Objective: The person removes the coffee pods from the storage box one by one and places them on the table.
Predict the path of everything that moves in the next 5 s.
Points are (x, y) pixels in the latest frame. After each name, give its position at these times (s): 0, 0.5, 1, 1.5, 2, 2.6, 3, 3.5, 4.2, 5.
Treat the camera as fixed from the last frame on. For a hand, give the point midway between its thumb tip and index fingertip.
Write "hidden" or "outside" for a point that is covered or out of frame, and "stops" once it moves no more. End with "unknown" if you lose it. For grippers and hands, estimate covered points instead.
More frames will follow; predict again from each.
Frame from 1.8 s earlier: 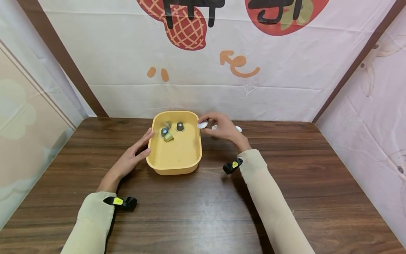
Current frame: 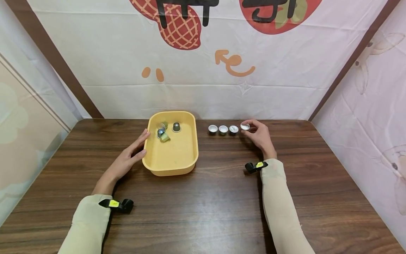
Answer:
right hand: (234, 127) (233, 130) (232, 131) (232, 129) (233, 122) (214, 119) (193, 120) (171, 132) (154, 143) (159, 145)

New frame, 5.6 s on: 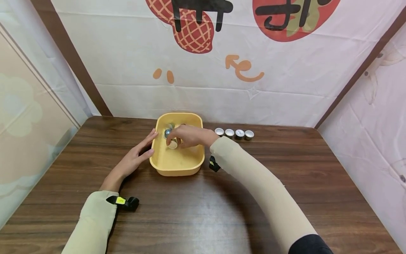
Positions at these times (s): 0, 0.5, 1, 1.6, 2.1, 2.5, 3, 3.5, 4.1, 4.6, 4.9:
light green coffee pod: (174, 143) (173, 145) (173, 146) (173, 142) (185, 133) (201, 131) (213, 136) (219, 141) (221, 144) stops
right hand: (166, 146) (164, 149) (163, 149) (163, 144) (175, 136) (190, 133) (202, 138) (208, 142) (210, 144) stops

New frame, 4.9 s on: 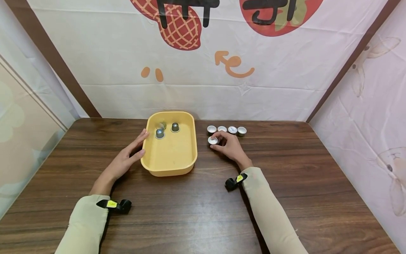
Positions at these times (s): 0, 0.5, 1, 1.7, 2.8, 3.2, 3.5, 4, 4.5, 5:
dark gray-green coffee pod: (175, 127) (175, 127) (175, 127) (175, 127) (175, 127) (174, 128) (174, 130) (175, 136) stops
right hand: (203, 143) (203, 142) (206, 138) (193, 130) (167, 133) (166, 132) (164, 133) (165, 140) stops

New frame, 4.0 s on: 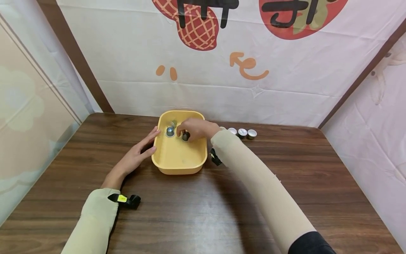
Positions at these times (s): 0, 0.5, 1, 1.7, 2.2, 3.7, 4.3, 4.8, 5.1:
dark gray-green coffee pod: (186, 135) (184, 136) (183, 137) (187, 133) (199, 127) (236, 139) (235, 143) stops
right hand: (176, 138) (174, 139) (174, 140) (177, 137) (188, 129) (225, 140) stops

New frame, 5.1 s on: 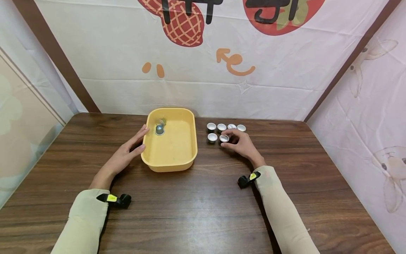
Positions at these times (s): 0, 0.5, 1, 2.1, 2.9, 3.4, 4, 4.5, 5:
blue coffee pod: (160, 129) (160, 129) (160, 129) (160, 129) (162, 137) (162, 139) (163, 137) (166, 135) (169, 135)
right hand: (214, 140) (212, 133) (187, 127) (154, 136) (154, 139) (152, 142) (152, 141) (155, 139) (158, 140)

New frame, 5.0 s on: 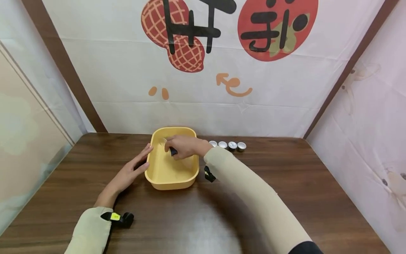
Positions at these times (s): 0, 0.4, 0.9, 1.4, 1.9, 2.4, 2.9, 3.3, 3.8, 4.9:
blue coffee pod: (173, 150) (182, 147) (198, 141) (216, 140) (236, 146) (239, 152) (238, 154) (237, 154) stops
right hand: (162, 155) (171, 149) (188, 144) (207, 141) (225, 147) (228, 152) (228, 154) (227, 155) (227, 154) (221, 146)

